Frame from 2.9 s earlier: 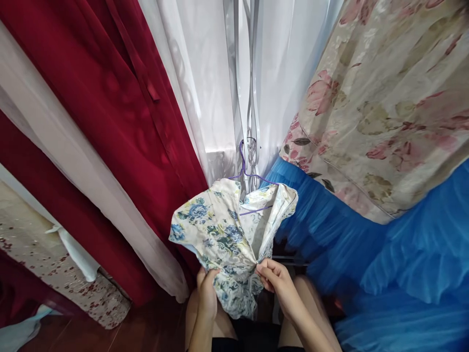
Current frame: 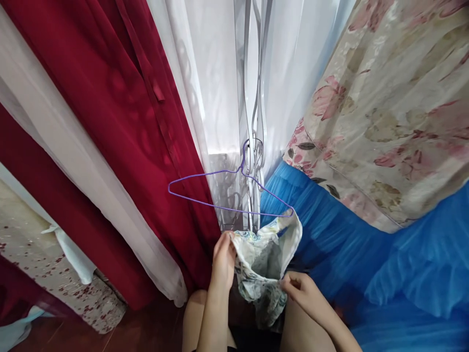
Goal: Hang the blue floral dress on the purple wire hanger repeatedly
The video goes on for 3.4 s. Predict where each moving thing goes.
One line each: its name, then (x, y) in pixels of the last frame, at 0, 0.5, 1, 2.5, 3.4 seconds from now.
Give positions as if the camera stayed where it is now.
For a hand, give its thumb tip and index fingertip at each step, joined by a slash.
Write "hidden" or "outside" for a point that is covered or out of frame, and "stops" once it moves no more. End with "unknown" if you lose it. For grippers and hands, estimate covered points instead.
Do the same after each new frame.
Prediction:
blue floral dress: (265, 269) (277, 304) (298, 280) (264, 237) (257, 243)
left hand: (229, 234)/(232, 237) (287, 274)/(285, 253) (264, 295)/(251, 291) (203, 199)/(205, 196) (201, 188)/(197, 189)
right hand: (280, 282)/(287, 291) (280, 286)/(268, 277) unknown

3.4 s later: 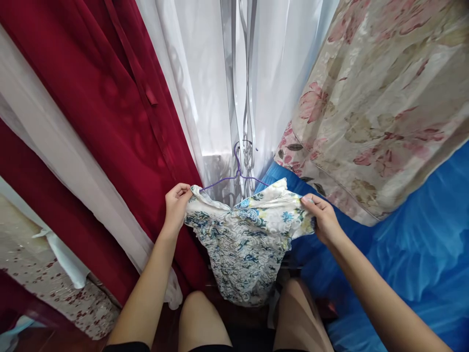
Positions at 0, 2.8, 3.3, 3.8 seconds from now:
blue floral dress: (248, 240) (246, 249) (259, 243) (255, 239)
left hand: (194, 189)/(190, 190) (234, 280)/(232, 270) (253, 281)/(248, 273) (264, 286)/(267, 290)
right hand: (301, 198)/(305, 205) (255, 263)/(257, 274) (257, 274)/(266, 291) (269, 236)/(268, 248)

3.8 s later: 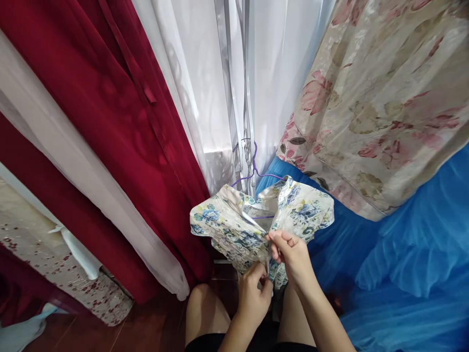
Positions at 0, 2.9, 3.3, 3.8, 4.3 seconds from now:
blue floral dress: (255, 235) (300, 248) (263, 315) (288, 310) (276, 284)
left hand: (265, 280)/(268, 284) (272, 260)/(276, 268) (253, 277)/(267, 283) (282, 343)/(283, 301) (214, 253)/(219, 256)
right hand: (269, 232)/(267, 243) (300, 258)/(275, 264) (270, 316)/(265, 313) (295, 304)/(290, 310) (309, 261)/(301, 241)

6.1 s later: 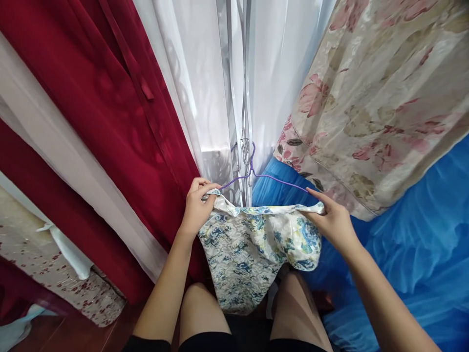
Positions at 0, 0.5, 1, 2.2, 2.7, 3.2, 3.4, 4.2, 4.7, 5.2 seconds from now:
blue floral dress: (251, 249) (268, 252) (261, 244) hidden hidden hidden (227, 239) (229, 240) (237, 232) (232, 234)
purple wire hanger: (254, 184) (254, 184) (254, 184) hidden hidden (236, 181) stops
left hand: (212, 192)/(221, 187) (204, 189)/(205, 180) (197, 203)/(194, 192) unknown

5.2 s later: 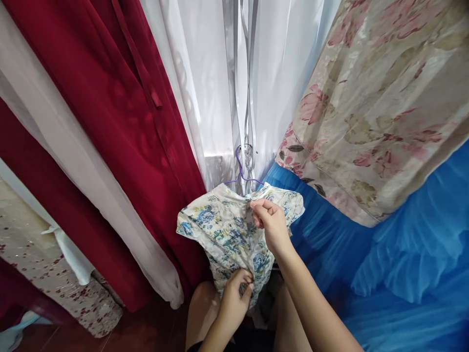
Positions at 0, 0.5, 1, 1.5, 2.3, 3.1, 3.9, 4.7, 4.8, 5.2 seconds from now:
blue floral dress: (236, 240) (244, 242) (241, 233) (258, 239) (292, 301) (247, 241) (249, 223) (254, 234) (242, 255) (180, 291)
purple wire hanger: (242, 180) (242, 180) (242, 180) (242, 180) (242, 180) (242, 180) (242, 180) (227, 174) (183, 190) (193, 228)
left hand: (252, 283)/(254, 282) (242, 205)/(246, 206) (185, 188)/(189, 191) (201, 230)/(203, 227) (269, 298)/(265, 304) (194, 225)/(199, 227) (194, 186)/(201, 182) (204, 188)/(202, 187) (188, 187)/(195, 195) (240, 194)/(249, 206)
right hand: (252, 203)/(252, 209) (248, 211)/(254, 218) (247, 234)/(252, 239) (252, 258)/(257, 263) (292, 280)/(292, 277) (278, 199)/(269, 193) (280, 200)/(276, 198) (300, 178)/(295, 189) (284, 242)/(254, 239) (262, 232)/(255, 233)

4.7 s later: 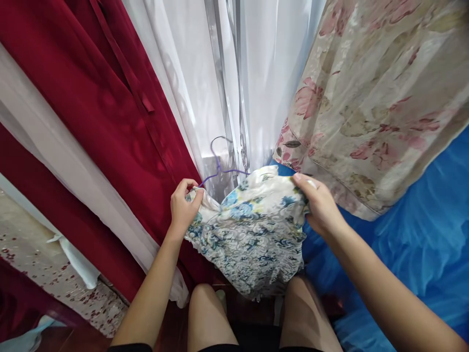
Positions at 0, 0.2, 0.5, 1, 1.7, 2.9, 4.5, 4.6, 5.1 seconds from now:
blue floral dress: (251, 233) (239, 255) (178, 292) (260, 242) (246, 246) (251, 235) (302, 267) (297, 280) (277, 297)
purple wire hanger: (221, 174) (177, 193) (189, 229) (262, 176) (258, 188) stops
left hand: (200, 189)/(199, 188) (185, 188)/(193, 197) (236, 194)/(245, 206) (196, 223)/(226, 224) (232, 264)/(225, 257) (268, 286)/(280, 278) (276, 265)/(282, 276) (278, 266)/(282, 276) (240, 288)/(231, 293)
right hand: (294, 175)/(290, 186) (274, 243)/(248, 239) (259, 230)/(253, 231) (338, 203)/(336, 212) (283, 256)/(281, 267) (267, 196)/(264, 202) unknown

